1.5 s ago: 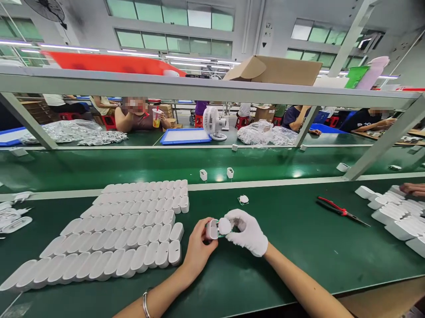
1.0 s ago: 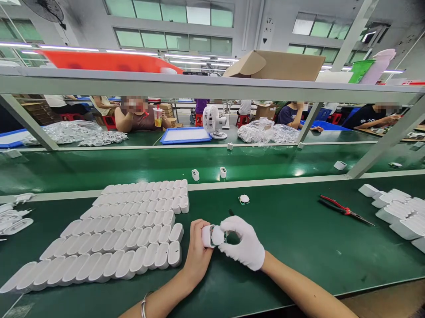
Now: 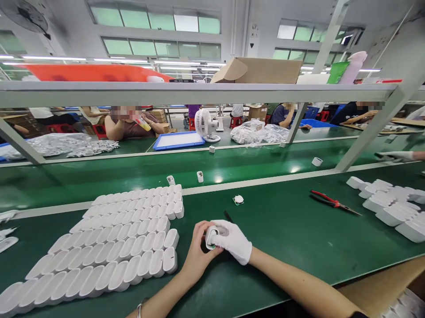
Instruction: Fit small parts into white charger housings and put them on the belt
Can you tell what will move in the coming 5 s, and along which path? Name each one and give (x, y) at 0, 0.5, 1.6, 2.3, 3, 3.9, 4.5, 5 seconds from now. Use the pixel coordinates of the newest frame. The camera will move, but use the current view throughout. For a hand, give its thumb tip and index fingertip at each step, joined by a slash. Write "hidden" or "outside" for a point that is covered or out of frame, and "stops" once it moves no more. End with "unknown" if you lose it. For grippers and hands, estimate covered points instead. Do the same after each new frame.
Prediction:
white charger housing: (212, 237) (206, 229) (201, 235) (203, 230) (203, 231) (211, 234) (196, 231) (197, 229)
small white part with circuit board: (213, 236) (207, 229) (205, 233) (213, 227) (207, 230) (211, 234) (195, 231) (196, 229)
black tweezers: (228, 216) (228, 216) (228, 216) (228, 216) (228, 216) (228, 216) (232, 225) (225, 219)
left hand: (221, 246)/(215, 227) (214, 235)/(211, 219) (207, 243)/(209, 228) (207, 237)/(206, 225) (204, 240)/(207, 227) (211, 247)/(219, 229) (208, 236)/(210, 222) (215, 238)/(216, 224)
right hand: (209, 239)/(207, 230) (214, 233)/(216, 218) (214, 239)/(208, 232) (225, 237)/(221, 231) (220, 238)/(213, 233) (213, 241)/(208, 224) (229, 223)/(228, 223) (221, 219)/(223, 221)

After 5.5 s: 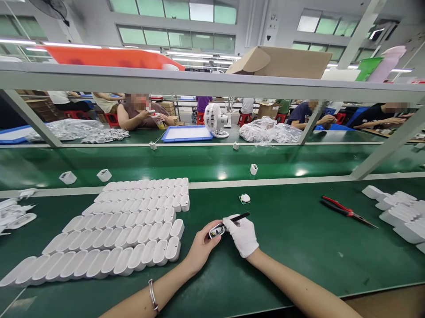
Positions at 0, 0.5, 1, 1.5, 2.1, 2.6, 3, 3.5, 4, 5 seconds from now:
white charger housing: (216, 231) (162, 266) (153, 232) (234, 173) (218, 171) stops
small white part with circuit board: (216, 231) (161, 267) (157, 228) (235, 171) (218, 169) stops
black tweezers: (234, 220) (230, 223) (227, 230) stops
white charger housing: (177, 229) (177, 229) (177, 229) (168, 224) (198, 230) (214, 236) (206, 240) (212, 258) stops
small white part with circuit board: (244, 198) (244, 198) (244, 198) (244, 198) (246, 198) (246, 199) (223, 226) (216, 254) stops
left hand: (221, 235)/(223, 222) (218, 232)/(215, 215) (210, 233)/(210, 214) (178, 222)/(178, 218) (198, 229)/(198, 226) (214, 249)/(216, 229) (206, 249)/(211, 214) (209, 271)/(220, 220) (208, 270)/(223, 222) (208, 269)/(223, 222)
right hand: (223, 219)/(224, 222) (231, 218)/(232, 218) (229, 198)/(230, 196) (247, 177)/(252, 173) (245, 201)/(247, 195) (244, 202)/(248, 198) (230, 235)/(226, 217) (230, 260)/(216, 253) (230, 259)/(215, 258) (230, 256)/(218, 258)

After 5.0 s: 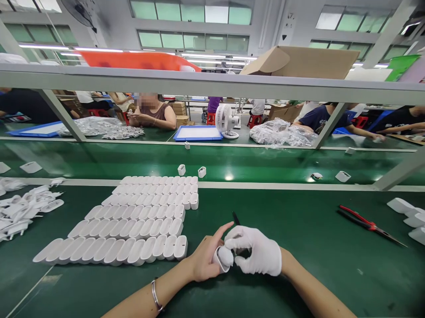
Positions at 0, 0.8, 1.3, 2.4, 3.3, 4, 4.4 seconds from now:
black tweezers: (238, 225) (238, 225) (238, 225) (238, 225) (246, 216) (247, 214) (243, 217)
white charger housing: (222, 259) (222, 256) (221, 255) (220, 224) (220, 226) (223, 229) (223, 230)
small white part with circuit board: (226, 256) (225, 251) hidden (221, 223) (222, 224) (225, 227) (225, 228)
right hand: (240, 258)/(227, 259) (225, 264)/(215, 243) (220, 250)/(214, 235) (238, 226)/(240, 221) (239, 213)/(240, 215) (240, 212)/(241, 215) (235, 215)/(237, 218)

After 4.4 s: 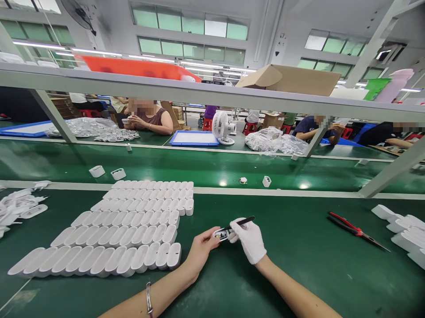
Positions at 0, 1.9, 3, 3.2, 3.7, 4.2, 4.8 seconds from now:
black tweezers: (239, 223) (239, 212) (239, 212) (239, 212) (239, 212) (239, 212) (239, 227)
white charger housing: (220, 235) (219, 168) stops
small white part with circuit board: (221, 234) (215, 175) stops
white charger housing: (169, 234) (169, 234) (211, 230) (213, 233) (213, 232) (220, 241) (212, 234)
small white part with circuit board: (243, 180) (210, 177) (225, 219) (218, 224) (215, 225) (213, 228) (211, 230)
left hand: (221, 236)/(221, 228) (187, 251)/(196, 239) (216, 238)/(215, 221) (213, 240)/(217, 222) (213, 240)/(217, 222) (222, 248)/(223, 229) (216, 238)/(214, 221)
right hand: (230, 221)/(232, 225) (212, 182)/(210, 173) (227, 235)/(233, 219) (224, 238)/(224, 229) (222, 240)/(219, 223) unknown

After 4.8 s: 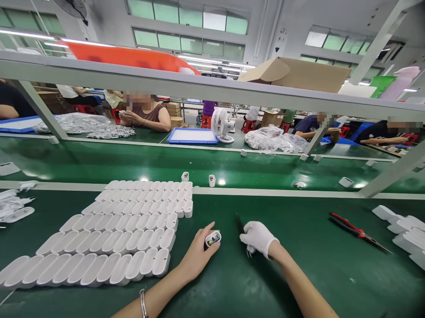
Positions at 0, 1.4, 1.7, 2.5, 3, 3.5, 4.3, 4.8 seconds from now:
black tweezers: (242, 233) (231, 225) (236, 224) (237, 227) (234, 226) (234, 227) (235, 227) (247, 220)
white charger housing: (212, 238) (213, 240) (213, 240) (212, 240) (213, 241) (213, 241) (212, 242) (212, 248)
small white part with circuit board: (213, 238) (209, 238) (209, 239) (208, 239) (210, 241) (210, 241) (211, 243) (210, 251)
right hand: (241, 237)/(242, 233) (221, 222)/(224, 230) (228, 219)/(231, 225) (228, 221)/(229, 227) (223, 221)/(226, 230) (224, 222)/(226, 230) (224, 222)/(226, 230) (238, 214)/(237, 226)

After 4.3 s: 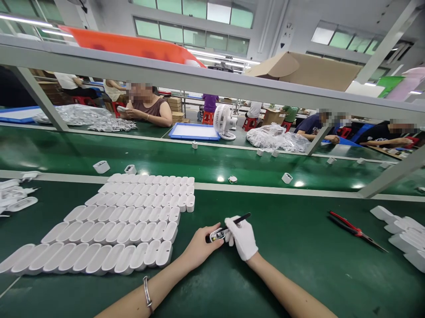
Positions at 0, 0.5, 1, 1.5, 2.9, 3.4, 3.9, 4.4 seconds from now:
black tweezers: (236, 222) (249, 215) (246, 218) stops
white charger housing: (216, 235) (216, 243) (212, 250) (214, 178) (229, 170) stops
small white part with circuit board: (216, 235) (216, 243) (211, 250) hidden (230, 168) stops
white charger housing: (190, 203) (190, 203) (190, 203) (196, 215) (211, 232) stops
small white part with circuit board: (232, 178) (232, 178) (232, 178) (232, 178) (238, 229) (238, 226) stops
left hand: (222, 239)/(221, 223) (222, 241)/(221, 224) (201, 225)/(202, 205) (186, 233)/(202, 208) (211, 240)/(212, 227) (208, 239)/(213, 226) (207, 239)/(213, 225) (211, 240)/(214, 225)
right hand: (226, 216)/(228, 225) (239, 210)/(238, 221) (217, 244)/(210, 234) (215, 177)/(219, 166) (227, 235)/(228, 223) (226, 237)/(220, 235) (225, 234)/(217, 232) (221, 236)/(217, 225)

